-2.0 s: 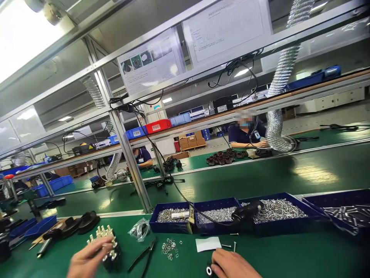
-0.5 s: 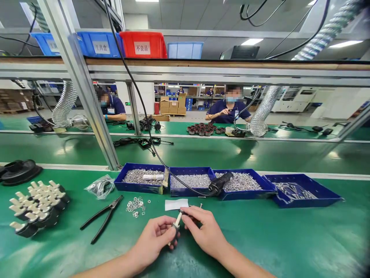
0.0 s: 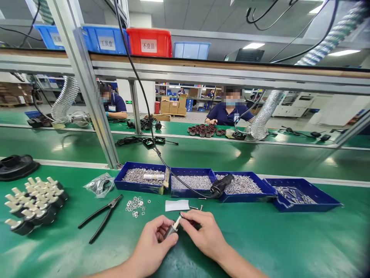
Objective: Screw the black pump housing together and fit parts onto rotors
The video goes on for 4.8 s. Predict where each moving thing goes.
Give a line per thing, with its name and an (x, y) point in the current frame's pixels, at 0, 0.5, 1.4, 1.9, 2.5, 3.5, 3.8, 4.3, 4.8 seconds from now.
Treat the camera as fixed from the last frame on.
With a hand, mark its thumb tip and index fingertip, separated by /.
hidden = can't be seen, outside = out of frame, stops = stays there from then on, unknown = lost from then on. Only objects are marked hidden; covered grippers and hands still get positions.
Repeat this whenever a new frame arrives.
small black ring part: (183, 214) (182, 214) (177, 220) (174, 224) (172, 223) (174, 220) (171, 222) (169, 215) hidden
left hand: (181, 235)/(176, 232) (181, 231)/(174, 231) (182, 235)/(176, 233) (181, 236)/(173, 226) (181, 234)/(169, 220) (179, 235)/(168, 225) (177, 236)/(165, 226) (175, 229)/(163, 221) (176, 250)/(174, 215)
right hand: (181, 220)/(178, 223) (184, 219)/(178, 220) (179, 222)/(178, 221) (178, 223)/(176, 221) (176, 222)/(175, 227) (178, 219)/(175, 218) (176, 223)/(173, 222) (169, 245)/(169, 214) (174, 255)/(177, 216)

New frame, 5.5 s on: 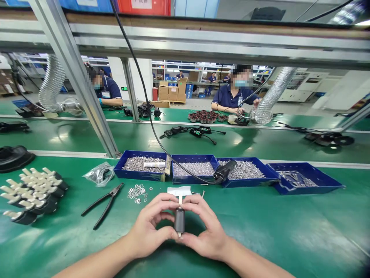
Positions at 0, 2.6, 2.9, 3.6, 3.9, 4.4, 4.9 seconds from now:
black rotor with white shaft: (180, 220) (28, 227) (12, 238) hidden hidden hidden hidden
small bunch of black rotors: hidden (32, 223) (20, 233) (14, 226) (14, 256) (38, 231) (38, 231)
left hand: (179, 234)/(181, 207) (44, 217)/(44, 210) (34, 224)/(35, 218) (27, 221)/(30, 214) (27, 248)/(30, 239) (35, 217)/(30, 203) (52, 191)/(46, 184)

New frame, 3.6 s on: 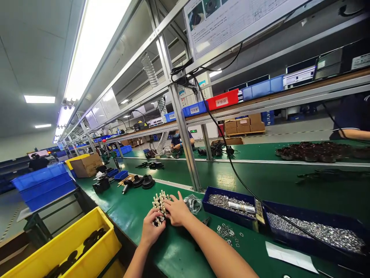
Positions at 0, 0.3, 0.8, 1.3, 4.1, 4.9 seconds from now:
small bunch of black rotors: (158, 221) (160, 239) (167, 229) stops
stack of black ring parts: (287, 276) (287, 276) (287, 276) outside hidden outside
left hand: (163, 220)/(164, 217) (166, 237)/(167, 233) (172, 218)/(168, 208) (171, 206)/(167, 200) unknown
right hand: (166, 217)/(162, 207) (169, 208)/(167, 200) (240, 226)/(234, 224) outside (307, 248)/(303, 268) (306, 258)/(292, 248)

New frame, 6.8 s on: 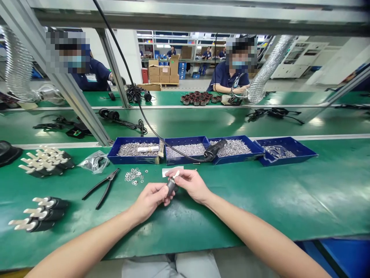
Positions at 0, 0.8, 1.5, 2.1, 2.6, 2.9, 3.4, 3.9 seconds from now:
black rotor with white shaft: (171, 187) (170, 183) (169, 186) (169, 181) (170, 188) (169, 189) (169, 187) (36, 260)
left hand: (170, 187)/(173, 197) (169, 184)/(174, 194) (170, 188)/(174, 195) (170, 186)/(168, 198) (169, 195)/(166, 177) (168, 196)/(167, 180) (169, 200)/(163, 164) (57, 240)/(24, 241)
right hand: (174, 177)/(170, 178) (174, 175)/(171, 173) (175, 178)/(169, 177) (167, 192)/(167, 175) (167, 205)/(168, 177) (165, 204)/(168, 179) (167, 197)/(168, 179) (173, 196)/(165, 190)

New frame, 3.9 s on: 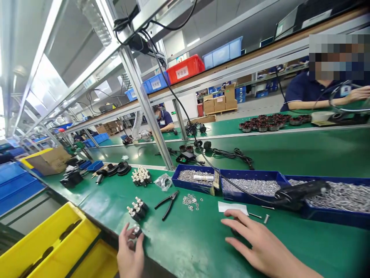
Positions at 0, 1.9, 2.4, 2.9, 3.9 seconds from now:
black rotor with white shaft: hidden (161, 185) (212, 236) (233, 239) (230, 222)
stack of black ring parts: (237, 232) (237, 232) (243, 230) (244, 230) hidden
left hand: (143, 229)/(130, 221) (168, 181)/(163, 180) (221, 226)/(218, 227) (243, 258)/(232, 238) (234, 222)/(227, 231)
right hand: (231, 236)/(222, 225) (240, 220)/(236, 220) (239, 238)/(233, 228) (243, 237)/(239, 232) (236, 211)/(231, 208)

